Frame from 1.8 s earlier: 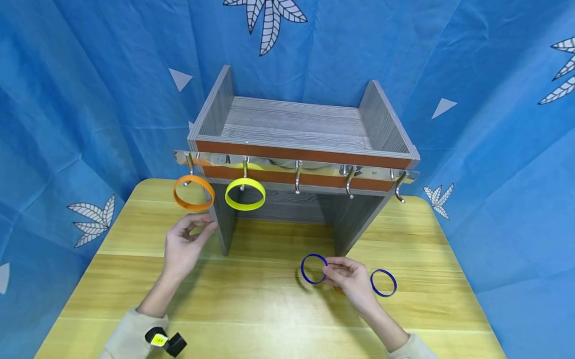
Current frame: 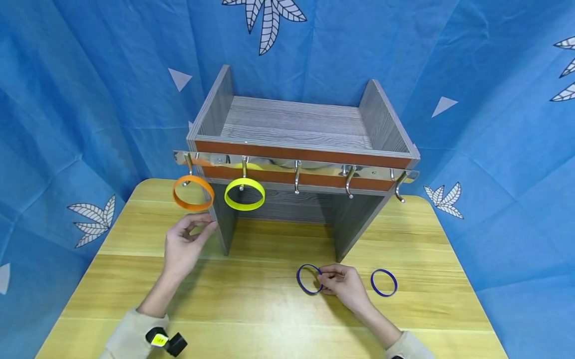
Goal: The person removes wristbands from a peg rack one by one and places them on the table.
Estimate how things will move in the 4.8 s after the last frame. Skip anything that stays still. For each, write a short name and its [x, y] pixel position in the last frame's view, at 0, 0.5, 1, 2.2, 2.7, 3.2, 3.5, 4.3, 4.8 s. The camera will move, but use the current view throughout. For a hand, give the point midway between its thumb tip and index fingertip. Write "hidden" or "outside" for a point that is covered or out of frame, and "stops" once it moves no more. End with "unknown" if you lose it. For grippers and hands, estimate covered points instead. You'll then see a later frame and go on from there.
right hand: [320, 273] [324, 273] [322, 266] [298, 231] [286, 216] [275, 207] [269, 203] [260, 202] [257, 202]

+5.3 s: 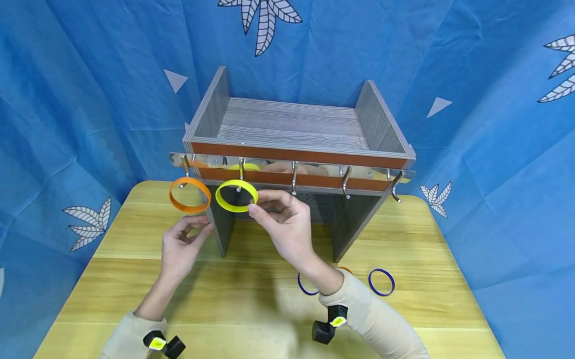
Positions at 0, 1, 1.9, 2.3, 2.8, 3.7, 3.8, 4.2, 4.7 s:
yellow wristband: [236, 196] [238, 214] [261, 247] [269, 252] [274, 259] [276, 278] stops
right hand: [255, 202] [258, 217] [279, 248] [283, 252] [287, 257] [287, 271] stops

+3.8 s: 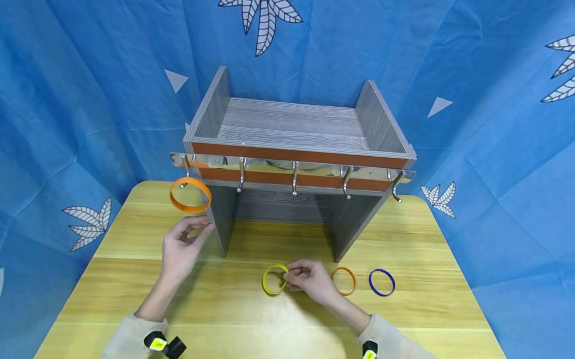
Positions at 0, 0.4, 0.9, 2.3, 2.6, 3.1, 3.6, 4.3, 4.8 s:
left hand: [215, 224] [215, 224] [215, 225] [215, 225] [215, 225] [215, 225] [213, 225] [196, 218] [180, 202]
right hand: [287, 273] [287, 274] [288, 275] [338, 252] [357, 243] [371, 232] [363, 230] stops

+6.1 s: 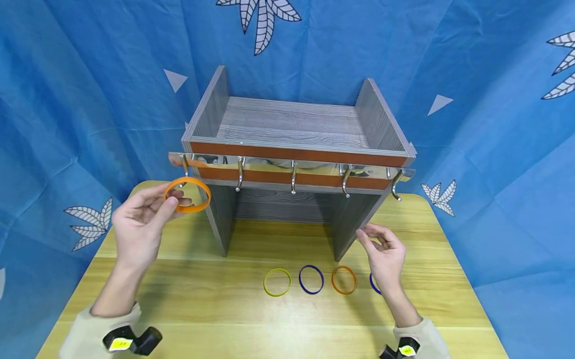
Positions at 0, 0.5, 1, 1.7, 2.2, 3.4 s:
orange wristband: [187, 194] [182, 196] [191, 215] [225, 248] [236, 268] [245, 286]
left hand: [179, 192] [173, 190] [182, 209] [221, 241] [233, 260] [245, 276]

